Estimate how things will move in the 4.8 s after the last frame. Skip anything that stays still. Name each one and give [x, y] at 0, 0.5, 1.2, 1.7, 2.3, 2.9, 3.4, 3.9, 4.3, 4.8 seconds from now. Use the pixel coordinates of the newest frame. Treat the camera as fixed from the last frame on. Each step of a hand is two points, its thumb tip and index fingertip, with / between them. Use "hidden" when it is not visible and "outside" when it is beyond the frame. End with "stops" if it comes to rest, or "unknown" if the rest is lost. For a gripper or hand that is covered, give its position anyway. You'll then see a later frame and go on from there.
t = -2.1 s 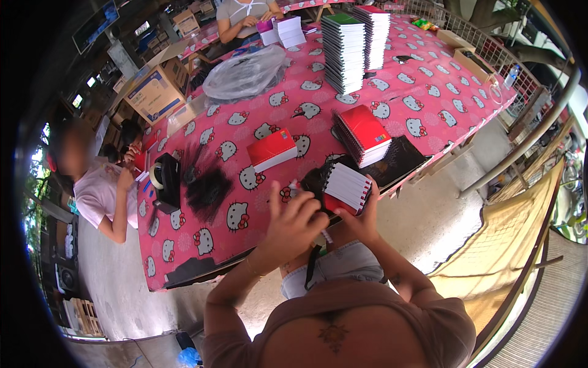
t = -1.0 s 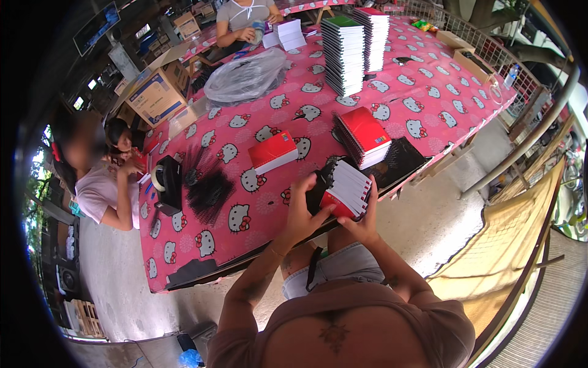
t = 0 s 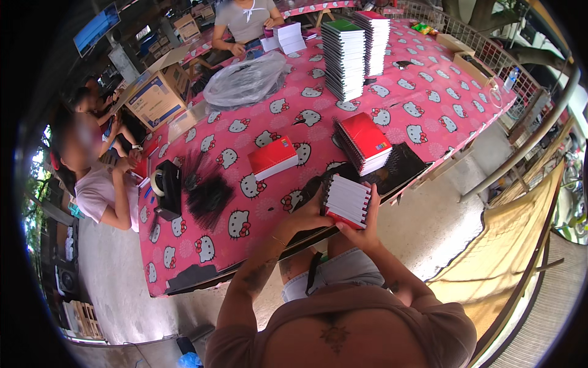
bundle of red spiral notebooks: [346, 201] [375, 118] [374, 119] [365, 122] [373, 124] [371, 119] [369, 115] [364, 113] stops
red spiral notebook: [343, 219] [378, 114] [375, 115] [365, 116] [373, 117] [371, 113] [370, 109] [365, 105] stops
stack of red spiral notebooks: [362, 144] [362, 144] [362, 144] [362, 144] [378, 151] [375, 145] [372, 141] [363, 137] stops
red notebook: [273, 155] [273, 155] [273, 155] [273, 155] [273, 155] [273, 155] [273, 155] [308, 176] [316, 201] [317, 200]
left hand: [337, 221]/[336, 178] [372, 120]/[367, 120] [363, 113]/[351, 126] [338, 110]/[344, 117] [338, 115]/[354, 117] [340, 129]/[351, 134] [343, 130]/[343, 132] [299, 185]/[303, 171] [210, 184]/[205, 184] [211, 179]/[208, 176]
right hand: [339, 220]/[376, 184] [372, 99]/[369, 106] [365, 103]/[372, 115] [363, 98]/[361, 103] [392, 92]/[370, 108] [391, 117]/[377, 120] [387, 113]/[375, 118] [356, 174]/[360, 156] [325, 201]/[324, 188] [323, 203]/[319, 195]

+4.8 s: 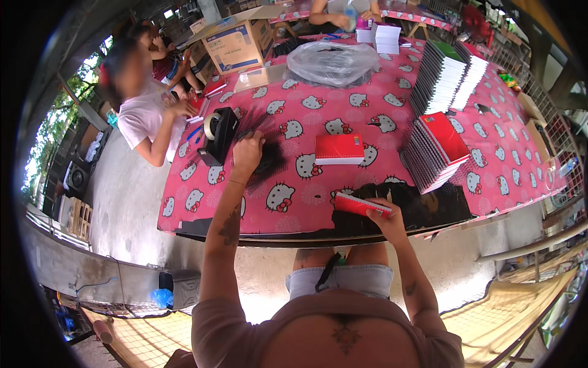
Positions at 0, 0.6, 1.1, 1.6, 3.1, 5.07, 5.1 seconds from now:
red notebook: [363, 206] [353, 204] [353, 205] [354, 207] [371, 210] [395, 192] [407, 178]
black spiral coil: hidden [291, 155] [314, 196] [312, 193] [354, 197] [396, 191] [408, 180]
left hand: [263, 143]/[261, 139] [290, 156]/[290, 151] [314, 198]/[313, 193] [323, 196]/[322, 188] [376, 231]/[371, 191] [381, 194]/[396, 185] [389, 182]/[404, 172]
right hand: [366, 211]/[365, 201] [361, 210]/[359, 197] [357, 210]/[355, 198] [360, 212]/[355, 200] [373, 220]/[369, 207] [415, 204]/[423, 194] [427, 197]/[439, 185]

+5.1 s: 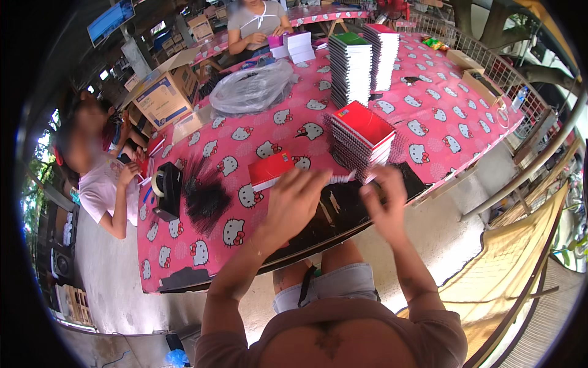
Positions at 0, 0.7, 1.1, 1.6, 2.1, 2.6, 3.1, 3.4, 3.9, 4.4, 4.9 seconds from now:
red notebook: [333, 178] [364, 122] stops
red notebook: [271, 168] [271, 168] [295, 191] [319, 215] [314, 217] [311, 218] [311, 216] [311, 218] [316, 218] [316, 222] [320, 218]
black spiral coil: hidden hidden hidden hidden [216, 188] [259, 217] [269, 217] [270, 216] [280, 208] [279, 215] [283, 211]
left hand: [317, 187]/[327, 173] [301, 158]/[303, 148] [286, 196]/[291, 183] [221, 195]/[217, 183] [221, 189]/[218, 180] [267, 221]/[266, 214] [275, 218]/[274, 217] [280, 216]/[278, 210] [289, 212]/[289, 205] [287, 213]/[289, 217] [289, 217]/[289, 209]
right hand: [363, 187]/[370, 172] [420, 139]/[421, 128] [331, 196]/[333, 178] [330, 214]/[331, 204] [322, 219]/[318, 211] [322, 220]/[316, 212] [321, 220]/[316, 210] [321, 221]/[315, 213] [326, 221]/[319, 210] stops

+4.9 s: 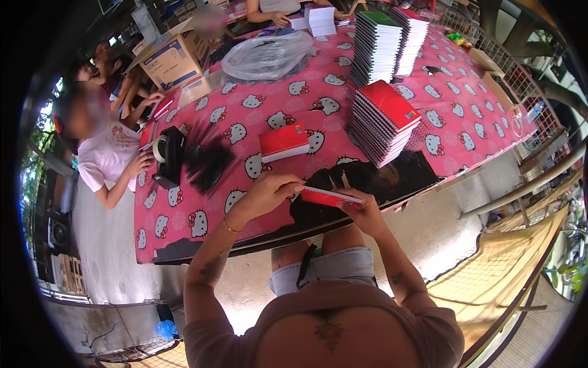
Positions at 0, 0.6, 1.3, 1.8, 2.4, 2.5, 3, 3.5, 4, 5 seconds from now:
black spiral coil: [292, 186] [292, 182] [307, 187] [313, 180] [313, 195] [315, 185] [326, 191] [324, 197] [321, 197] [320, 189]
left hand: [298, 194]/[298, 185] [305, 194]/[304, 179] [331, 206]/[310, 169] [335, 210]/[318, 168] [341, 209]/[321, 167] [344, 218]/[327, 177] [342, 217]/[327, 182] [340, 219]/[329, 183] [327, 205]/[327, 190] [334, 215]/[328, 188]
right hand: [339, 204]/[333, 192] [336, 207]/[333, 192] [334, 206]/[329, 190] [335, 203]/[331, 189] [328, 209]/[321, 194] [331, 207]/[324, 192] [331, 206]/[326, 190] [325, 208]/[323, 195] [330, 208]/[327, 196] [330, 205]/[326, 193]

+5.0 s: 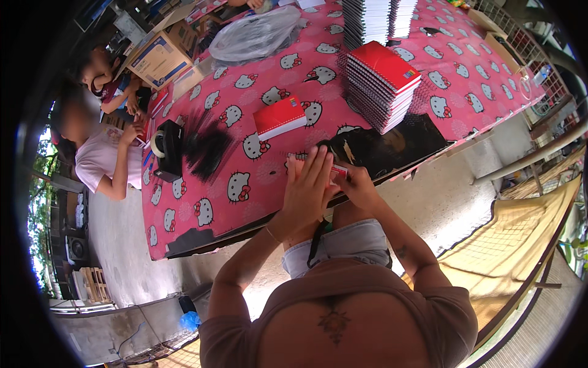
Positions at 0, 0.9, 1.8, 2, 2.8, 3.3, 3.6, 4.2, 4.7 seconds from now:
red notebook: [321, 169] [319, 172] [319, 171] [313, 170] [315, 172] [348, 82] [419, 21] [384, 60] [382, 61]
red notebook: [279, 115] [279, 115] [279, 115] [279, 115] [279, 115] [279, 115] [279, 115] [279, 115] [324, 168]
black spiral coil: [319, 163] [320, 168] [318, 166] [313, 162] [313, 167] [345, 72] [433, 20] hidden hidden
left hand: [337, 188]/[328, 160] [335, 177]/[330, 166] [342, 188]/[326, 149] [345, 203]/[330, 168] [334, 174]/[330, 164] [334, 102]/[341, 85] [400, 7]/outside [304, 92]/[303, 80] [315, 161]/[317, 151]
right hand: [332, 178]/[328, 166] [337, 179]/[334, 165] [336, 177]/[333, 166] [338, 178]/[335, 166] [347, 171]/[342, 165] [399, 117]/[415, 93] [413, 62]/[431, 28] [379, 93]/[383, 66] [336, 165]/[337, 145]

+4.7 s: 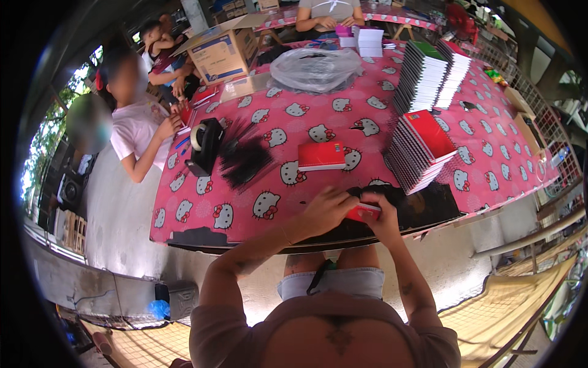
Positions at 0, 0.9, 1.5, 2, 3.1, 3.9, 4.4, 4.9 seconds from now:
red notebook: [356, 212] [355, 209] [355, 212] [358, 215] [372, 216] [356, 218] [369, 220] [377, 223]
black spiral coil: hidden [316, 196] [317, 195] [320, 193] [342, 197] [344, 213] [354, 216] [361, 217]
left hand: [345, 203]/[351, 195] [321, 202]/[323, 194] [327, 202]/[328, 193] [341, 221]/[337, 193] [351, 246]/[344, 207] [363, 252]/[358, 217] [364, 224]/[363, 215] [362, 224]/[363, 217]
right hand: [362, 212]/[368, 195] [358, 215]/[355, 203] [356, 217]/[353, 206] [356, 219]/[353, 206] [359, 223]/[356, 207] [354, 226]/[350, 214] [364, 228]/[363, 214] [379, 221]/[380, 216]

